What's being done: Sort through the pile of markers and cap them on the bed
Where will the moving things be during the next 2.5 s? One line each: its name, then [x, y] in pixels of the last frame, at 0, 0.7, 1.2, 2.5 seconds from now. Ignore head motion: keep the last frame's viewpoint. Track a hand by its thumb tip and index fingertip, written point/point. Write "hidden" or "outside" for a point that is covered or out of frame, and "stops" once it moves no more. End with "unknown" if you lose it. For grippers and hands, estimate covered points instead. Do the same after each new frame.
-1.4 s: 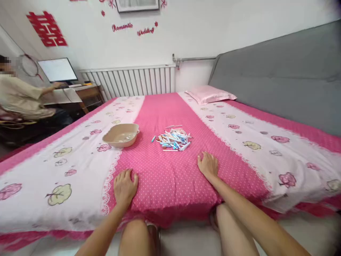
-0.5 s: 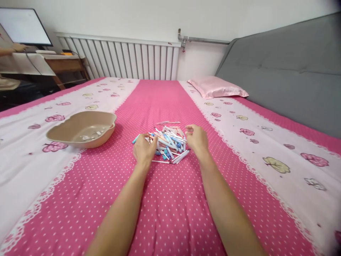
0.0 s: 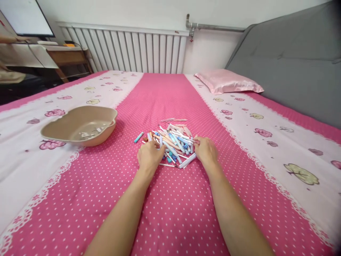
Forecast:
lavender lower pen barrel: [161, 142] [173, 141] [181, 145] [183, 144]
thin white pen refill: hidden [202, 126] [207, 123] [191, 127]
left hand: [164, 145]/[160, 147] [172, 145]/[171, 147] [180, 150]/[178, 150] [181, 151]/[181, 151]
right hand: [196, 143]/[194, 139] [194, 132]/[198, 128] [204, 129]/[224, 109] [190, 133]/[193, 119]

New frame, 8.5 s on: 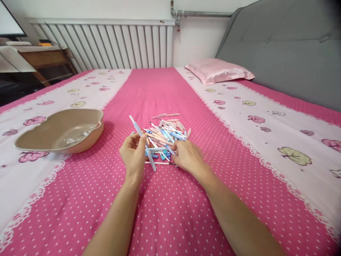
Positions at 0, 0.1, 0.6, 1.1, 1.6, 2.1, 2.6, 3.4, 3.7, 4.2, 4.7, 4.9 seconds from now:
lavender lower pen barrel: [138, 129] [138, 129] [153, 134] [165, 142] stops
thin white pen refill: [132, 119] [132, 119] [152, 122] [169, 130] [173, 134] hidden hidden hidden hidden hidden hidden hidden
light blue upper pen barrel: [170, 150] [170, 149] [171, 131] [187, 117] [184, 118] [180, 120] [176, 122] [174, 124] stops
left hand: [146, 134]/[144, 135] [146, 135]/[144, 135] [158, 140]/[158, 140] [167, 147]/[167, 148] stops
right hand: [175, 156]/[173, 150] [174, 155]/[171, 150] [169, 140]/[170, 130] [183, 125]/[192, 107] [181, 126]/[191, 105] [178, 129]/[186, 106] [174, 132]/[180, 109] [172, 133]/[176, 113] [171, 133]/[174, 116] [168, 134]/[173, 122] [172, 134]/[171, 115] [172, 133]/[170, 117]

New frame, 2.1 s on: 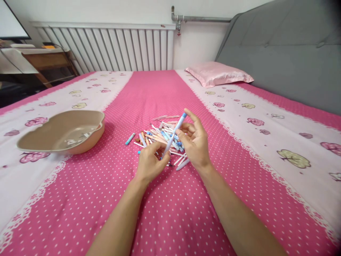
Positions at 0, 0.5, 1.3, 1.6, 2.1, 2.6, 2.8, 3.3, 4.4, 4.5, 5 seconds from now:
light blue upper pen barrel: [180, 122] [177, 124] [174, 126] stops
right hand: [178, 131]/[186, 109] [175, 134]/[181, 111] [173, 135]/[177, 116] [171, 135]/[174, 118] [169, 136]/[174, 124] [173, 136]/[171, 117] [172, 135]/[171, 119] [169, 136]/[173, 124] stops

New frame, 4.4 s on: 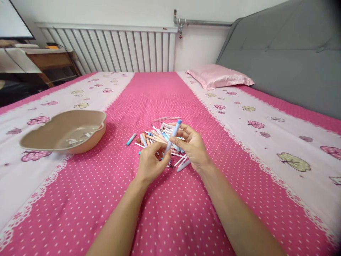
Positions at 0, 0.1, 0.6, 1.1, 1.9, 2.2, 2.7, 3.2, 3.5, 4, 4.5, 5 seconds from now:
light blue upper pen barrel: [176, 129] [176, 129] [175, 128] [176, 128] [177, 130] [176, 131] [175, 129] [175, 131] [174, 132] [173, 133] [176, 137] [170, 129]
left hand: [168, 152]/[170, 151] [168, 152]/[170, 151] [168, 151]/[169, 150] [168, 152]/[169, 151] [170, 151]/[169, 151] [172, 151]/[165, 152] [171, 148]/[175, 147] [174, 151]/[173, 152] [176, 152]/[171, 154] [176, 153]/[167, 155] [178, 156]/[170, 157] [172, 149]/[167, 151]
right hand: [170, 139]/[173, 126] [172, 137]/[173, 124] [171, 138]/[173, 125] [172, 137]/[173, 126] [171, 140]/[172, 128] [168, 141]/[171, 129] [171, 138]/[171, 128] [169, 141]/[170, 130] [167, 143]/[168, 132] [167, 142]/[166, 134] [175, 131]/[173, 131] [182, 127]/[181, 125]

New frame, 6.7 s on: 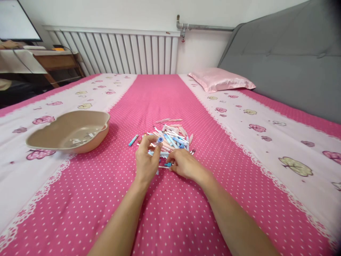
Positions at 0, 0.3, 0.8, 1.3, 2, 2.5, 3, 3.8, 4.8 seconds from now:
lavender lower pen barrel: [153, 146] [152, 145] [149, 143] [149, 143] [149, 143] [148, 143] [150, 143] [153, 143] [155, 139]
light blue upper pen barrel: [159, 141] [162, 147] [156, 142] [158, 141] [159, 141] [158, 140] [160, 140] [163, 141] [155, 126]
small turquoise pen cap: [169, 165] [168, 165] [167, 141] [169, 138] [169, 139] [169, 139] [169, 139] [171, 140] [154, 116]
left hand: [160, 143]/[159, 141] [158, 145]/[158, 141] [152, 143]/[150, 141] [148, 145]/[148, 142] [148, 145]/[148, 141] [146, 145]/[146, 141] [146, 145]/[146, 141] [151, 145]/[152, 141] [159, 143]/[157, 138]
right hand: [171, 168]/[167, 165] [171, 166]/[166, 164] [168, 143]/[164, 138] [170, 141]/[170, 137] [170, 141]/[169, 138] [171, 140]/[169, 136] [172, 140]/[167, 135] [172, 138]/[169, 135] [168, 145]/[167, 139]

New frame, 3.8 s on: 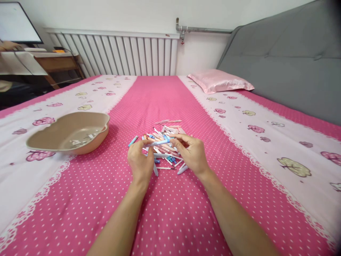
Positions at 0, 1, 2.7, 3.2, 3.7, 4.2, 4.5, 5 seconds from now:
lavender lower pen barrel: [153, 144] [155, 140] hidden [198, 134] [224, 132] [224, 129] stops
light blue upper pen barrel: [163, 142] [154, 127] hidden [198, 123] [222, 121] [221, 121] [220, 123] [218, 123]
small turquoise pen cap: [170, 141] [153, 118] hidden [199, 115] [222, 114] [219, 115] [217, 118] [215, 119]
left hand: [151, 147]/[152, 143] [158, 144]/[156, 140] [163, 145]/[161, 143] [154, 153]/[153, 149] [149, 205]/[146, 194] [155, 201]/[150, 190] stops
right hand: [171, 140]/[168, 136] [168, 146]/[167, 140] unknown

